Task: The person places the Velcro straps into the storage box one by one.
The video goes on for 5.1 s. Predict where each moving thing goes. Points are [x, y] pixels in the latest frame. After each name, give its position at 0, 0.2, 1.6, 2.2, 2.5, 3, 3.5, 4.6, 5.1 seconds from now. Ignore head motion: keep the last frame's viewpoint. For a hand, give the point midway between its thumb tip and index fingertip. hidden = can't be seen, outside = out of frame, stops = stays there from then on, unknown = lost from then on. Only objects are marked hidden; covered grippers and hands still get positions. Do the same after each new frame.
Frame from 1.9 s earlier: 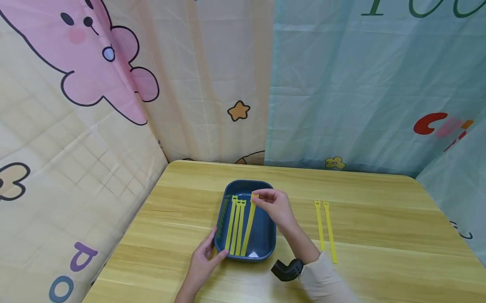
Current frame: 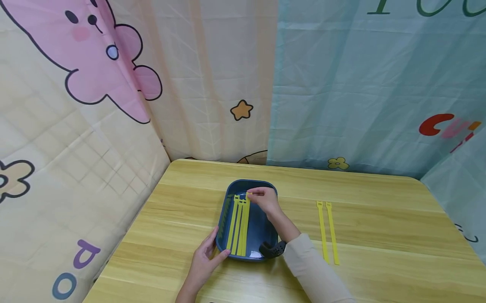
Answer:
right hand: [246, 194] [246, 194] [247, 198] [249, 199] [250, 199] [250, 198] [246, 191] [280, 186] [296, 185]

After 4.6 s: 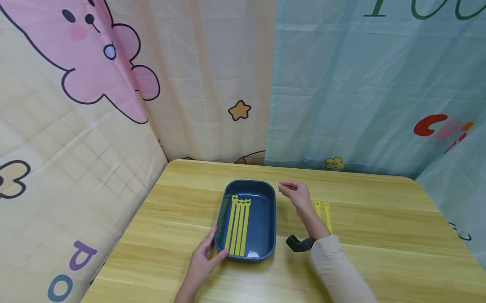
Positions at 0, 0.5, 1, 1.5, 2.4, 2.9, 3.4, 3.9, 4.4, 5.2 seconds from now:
yellow Velcro strap: [318, 212] [318, 212] [318, 212] [318, 212] [320, 230] [321, 229] [322, 228] [321, 223] [321, 221] [324, 218]
right hand: [278, 186] [294, 185] [309, 187] [319, 191] [316, 202] [315, 204] [317, 199] [318, 193] [320, 190] [322, 188]

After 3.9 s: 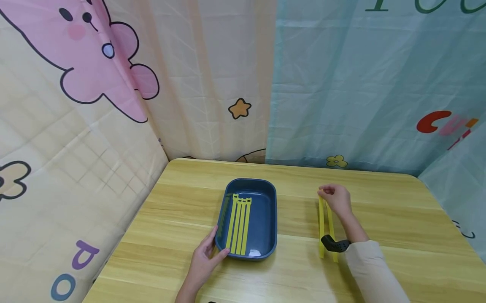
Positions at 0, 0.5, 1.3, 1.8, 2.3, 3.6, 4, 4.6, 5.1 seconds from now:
yellow Velcro strap: [321, 226] [322, 224] [325, 222] [325, 221] [323, 215] hidden hidden [285, 207] [276, 209]
right hand: [319, 191] [321, 188] [323, 186] [324, 187] [324, 183] [303, 171] [294, 168] [283, 169] [275, 173]

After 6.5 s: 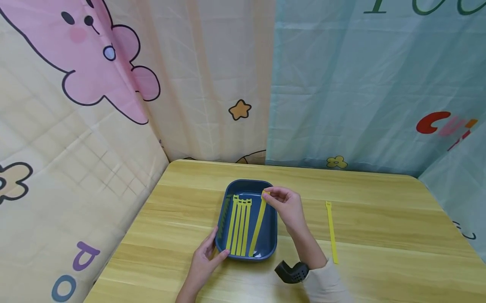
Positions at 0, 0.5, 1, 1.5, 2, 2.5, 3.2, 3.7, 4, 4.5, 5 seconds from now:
right hand: [263, 193] [261, 192] [258, 192] [255, 193] [254, 193] [254, 193] [258, 189] [266, 187] [274, 187] [285, 186] [294, 188]

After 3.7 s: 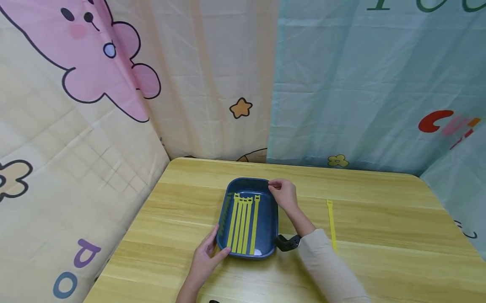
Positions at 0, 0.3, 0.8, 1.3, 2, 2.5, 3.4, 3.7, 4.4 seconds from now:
right hand: [267, 186] [276, 186] [286, 185] [295, 187] [310, 188] [321, 188] [331, 196] [332, 201] [328, 203]

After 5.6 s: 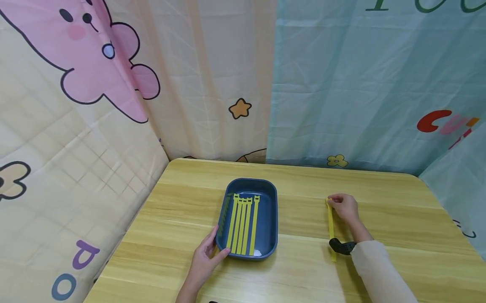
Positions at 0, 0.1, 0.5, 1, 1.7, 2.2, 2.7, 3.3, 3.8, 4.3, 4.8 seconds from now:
yellow Velcro strap: [331, 229] [331, 229] [332, 226] [333, 223] [335, 221] [337, 221] [337, 218] [335, 215] [326, 209] [310, 199] [289, 198]
right hand: [329, 200] [330, 199] [332, 196] [334, 192] [337, 189] [338, 188] [338, 189] [337, 187] [329, 182] [315, 172] [293, 173]

